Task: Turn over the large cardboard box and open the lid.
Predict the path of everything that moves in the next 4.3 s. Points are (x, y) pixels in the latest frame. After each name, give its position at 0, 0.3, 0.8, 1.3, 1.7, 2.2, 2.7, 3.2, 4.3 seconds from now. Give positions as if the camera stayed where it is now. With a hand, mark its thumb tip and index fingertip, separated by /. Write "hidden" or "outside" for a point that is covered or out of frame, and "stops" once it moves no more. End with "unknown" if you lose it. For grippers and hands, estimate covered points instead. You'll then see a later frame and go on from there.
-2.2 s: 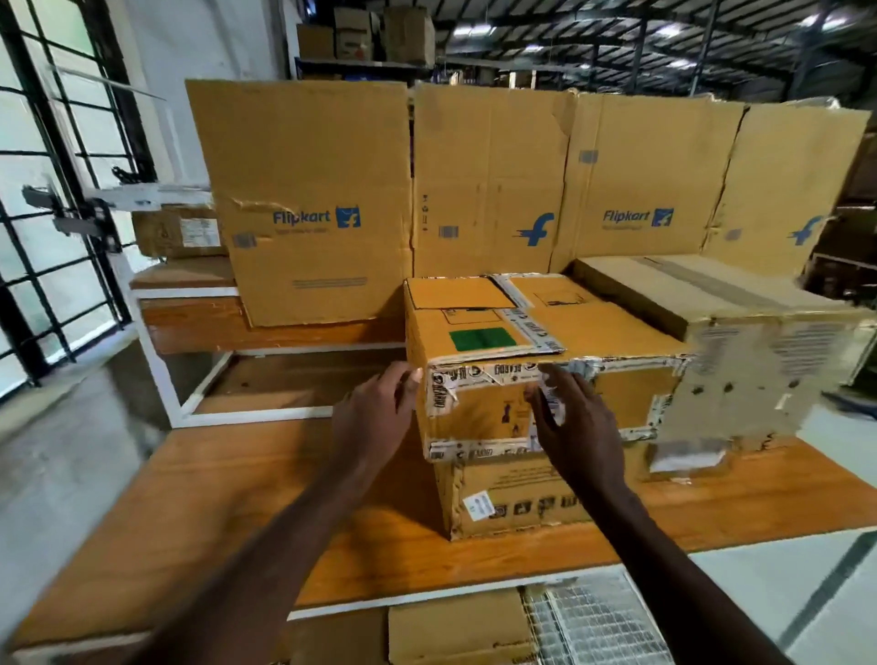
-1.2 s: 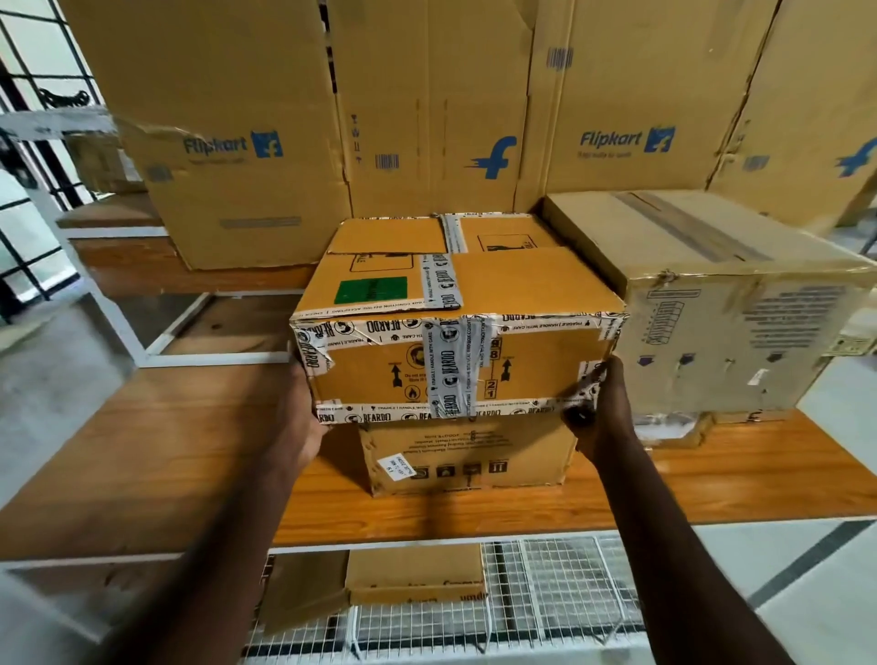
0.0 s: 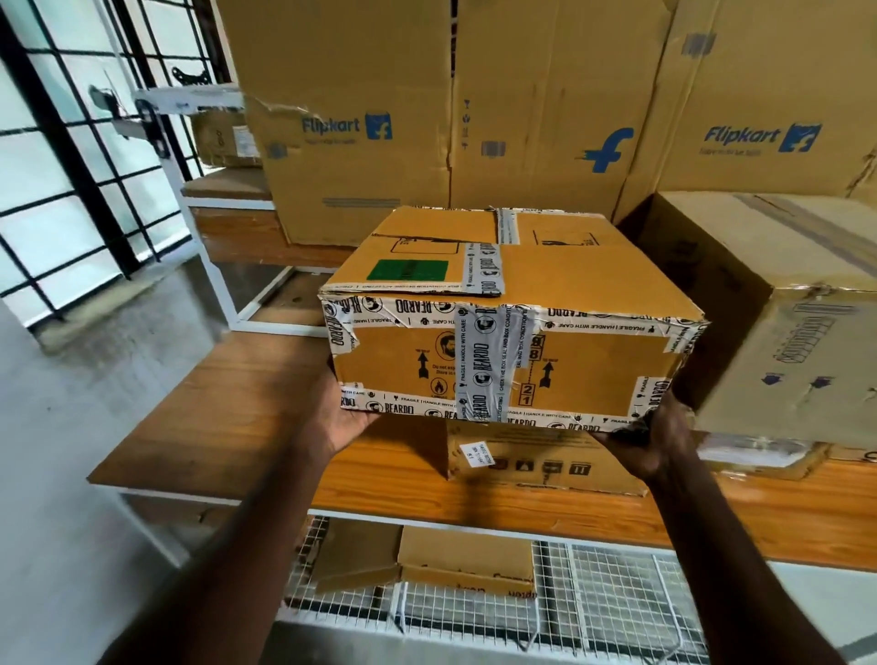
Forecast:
large orange cardboard box with white tape: (504, 322) (387, 317) (208, 355) (213, 398) (217, 384) (149, 313) (160, 338) (207, 340) (234, 407)
left hand: (357, 353)/(378, 366) (238, 352)/(270, 362) (64, 396)/(100, 399) (93, 439)/(110, 440) (112, 437)/(123, 426) (15, 257)/(78, 271) (91, 295)/(75, 278) (121, 346)/(132, 349) (175, 370)/(169, 352)
right hand: (644, 371)/(614, 374) (519, 376)/(503, 382) (304, 427)/(315, 427) (315, 476)/(301, 472) (315, 430)/(309, 432) (297, 299)/(310, 302) (269, 328)/(315, 304) (271, 360)/(351, 351) (311, 374)/(334, 376)

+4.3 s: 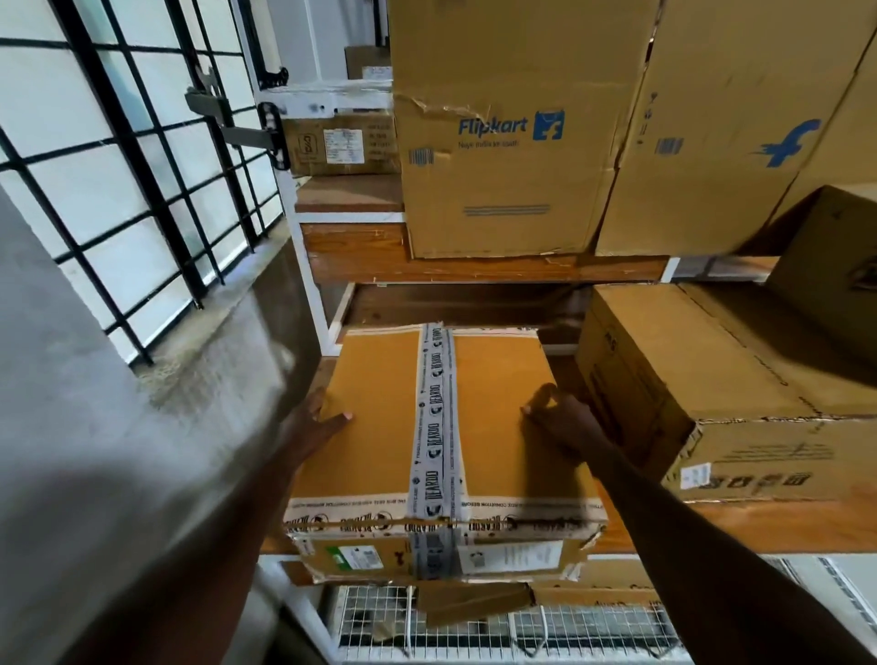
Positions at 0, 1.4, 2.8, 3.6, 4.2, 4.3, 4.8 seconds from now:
large orange cardboard box with white tape: (443, 452) (367, 438) (362, 429) (331, 430) (357, 439) (354, 439) (349, 425)
left hand: (358, 416)/(327, 393) (245, 439)/(238, 421) (327, 477)/(313, 421) (123, 446)/(26, 440) (187, 498)/(197, 502) (176, 492)/(184, 503) (318, 413)/(329, 393)
right hand: (522, 407)/(536, 405) (453, 443)/(468, 420) (334, 410)/(349, 428) (174, 480)/(140, 423) (180, 510)/(198, 485) (177, 515)/(183, 478) (343, 417)/(344, 395)

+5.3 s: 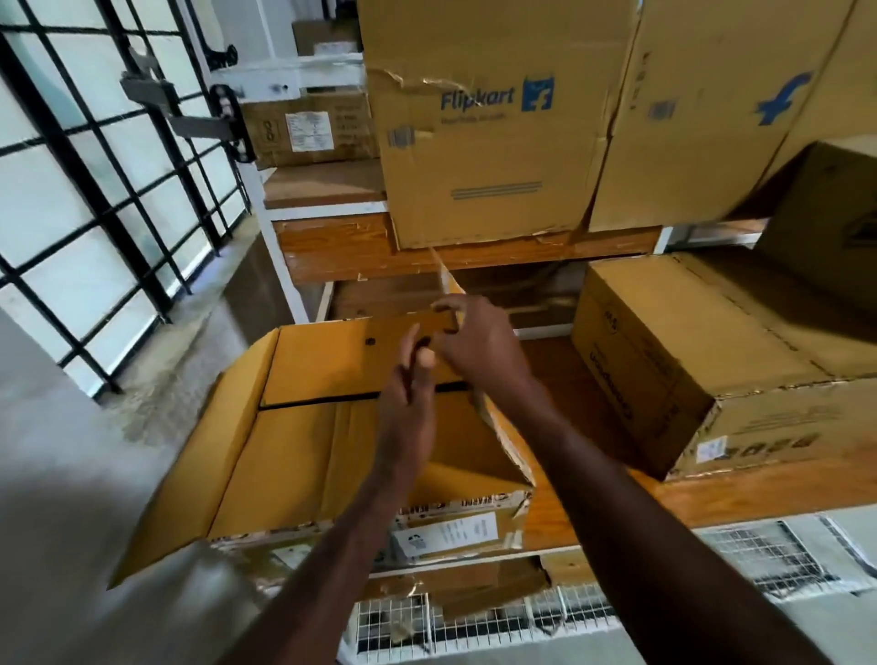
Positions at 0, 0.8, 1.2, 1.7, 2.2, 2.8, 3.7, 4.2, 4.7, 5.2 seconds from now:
large orange cardboard box with white tape: (377, 439) (385, 439) (375, 441) (377, 436) (371, 437) (329, 495) (350, 518) (356, 492) (359, 485) (389, 455)
left hand: (436, 358)/(423, 331) (574, 492)/(568, 443) (579, 495)/(562, 451) (388, 406)/(385, 409) (348, 410)/(338, 379) (300, 442)/(292, 413) (323, 657)/(335, 583) (329, 611)/(311, 515) (341, 504)/(337, 491) (358, 440)/(349, 409)
right hand: (436, 334)/(430, 303) (569, 428)/(573, 423) (562, 434)/(566, 424) (424, 399)/(422, 396) (372, 417)/(393, 394) (357, 431)/(357, 413) (373, 645)/(361, 569) (374, 613)/(383, 503) (359, 522)/(377, 462) (409, 424)/(417, 403)

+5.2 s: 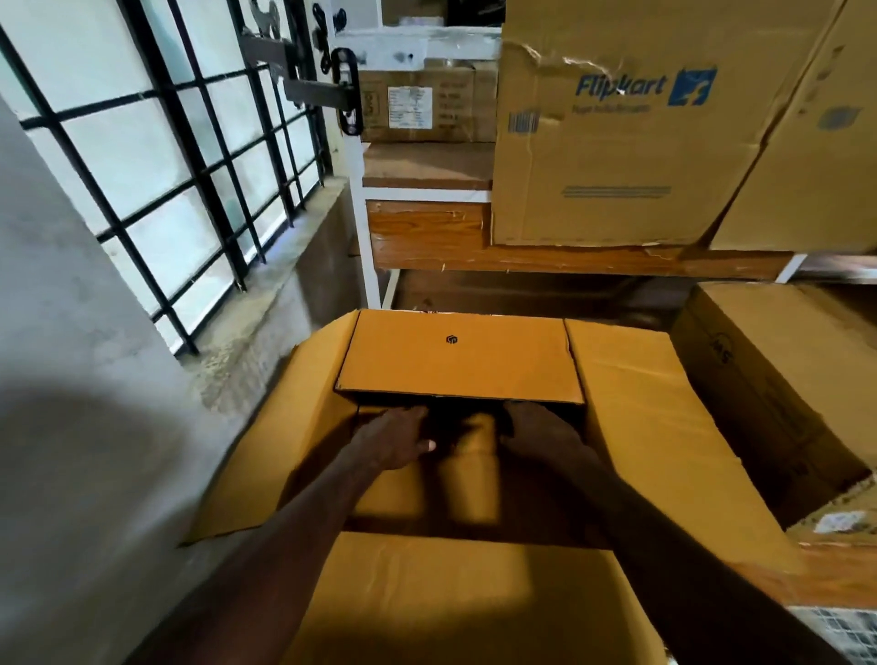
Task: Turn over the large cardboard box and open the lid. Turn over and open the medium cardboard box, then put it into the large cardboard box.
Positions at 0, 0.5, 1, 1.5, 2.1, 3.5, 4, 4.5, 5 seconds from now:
large orange cardboard box with white tape: (466, 466) (460, 433) (457, 436) (455, 444) (456, 446) (416, 422) stops
medium brown Crompton cardboard box: (795, 404) (795, 404) (795, 404) (795, 404) (795, 404) (795, 404) (777, 400) (755, 402) (745, 406)
left hand: (434, 444)/(424, 408) (422, 312)/(417, 277) (388, 338)/(401, 281) (346, 347)/(376, 301) (380, 344)/(395, 294) outside/(863, 390) (872, 440)/(794, 426) (851, 451)/(858, 463) outside/(859, 466)
right hand: (493, 437)/(499, 414) (513, 308)/(518, 275) (505, 319)/(502, 270) (505, 337)/(496, 285) (504, 334)/(503, 283) outside outside outside outside

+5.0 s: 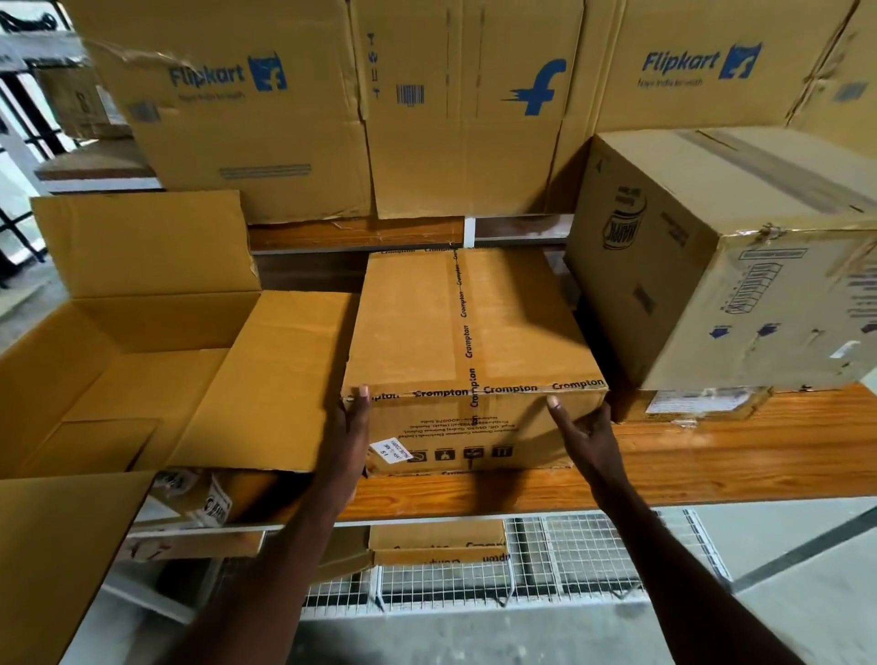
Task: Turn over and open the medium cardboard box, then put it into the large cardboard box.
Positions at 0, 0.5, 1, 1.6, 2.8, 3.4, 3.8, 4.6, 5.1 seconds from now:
medium brown Crompton cardboard box: (470, 359) (471, 359) (482, 356) (477, 292) (468, 329) (478, 382) (475, 402) (474, 400) (489, 367)
left hand: (367, 388)/(373, 388) (415, 462)/(373, 437) (406, 440)/(363, 409) (360, 291)/(335, 296) (369, 342)/(345, 350) (377, 320)/(342, 314) (395, 334)/(363, 322) (366, 416)/(352, 384) (361, 383)/(352, 353)
right hand: (553, 400)/(581, 391) (530, 460)/(567, 427) (556, 444)/(588, 417) (601, 286)/(615, 284) (530, 346)/(582, 319) (534, 304)/(568, 311) (525, 319)/(549, 344) (581, 411)/(584, 400) (619, 392)/(597, 390)

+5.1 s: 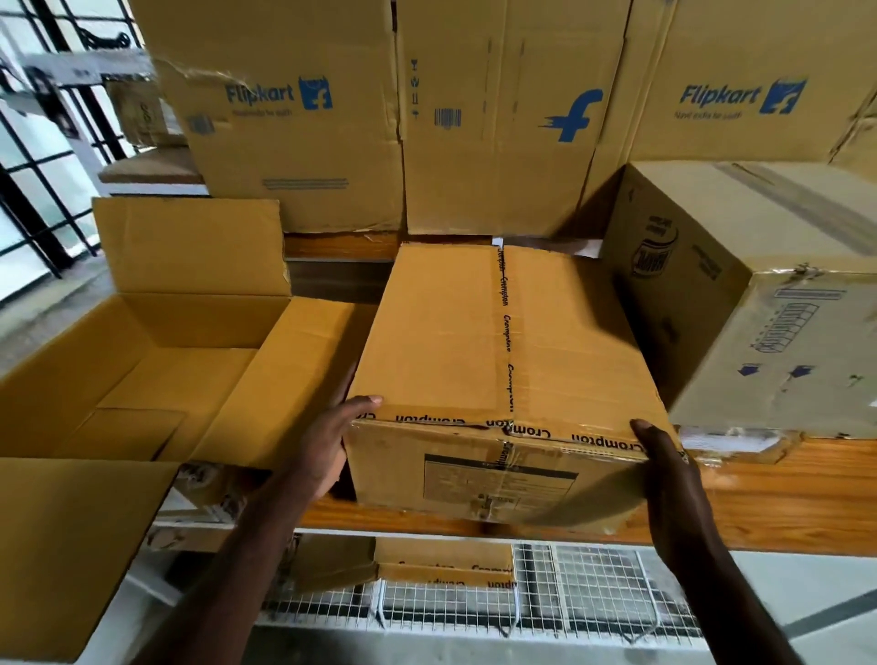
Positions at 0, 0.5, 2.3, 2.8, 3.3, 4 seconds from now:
medium brown Crompton cardboard box: (507, 387) (448, 299) outside outside (43, 376) outside
left hand: (381, 395)/(374, 364) (278, 316)/(295, 294) outside unknown
right hand: (639, 424)/(617, 420) (628, 317)/(600, 325) (40, 308)/(65, 316) unknown

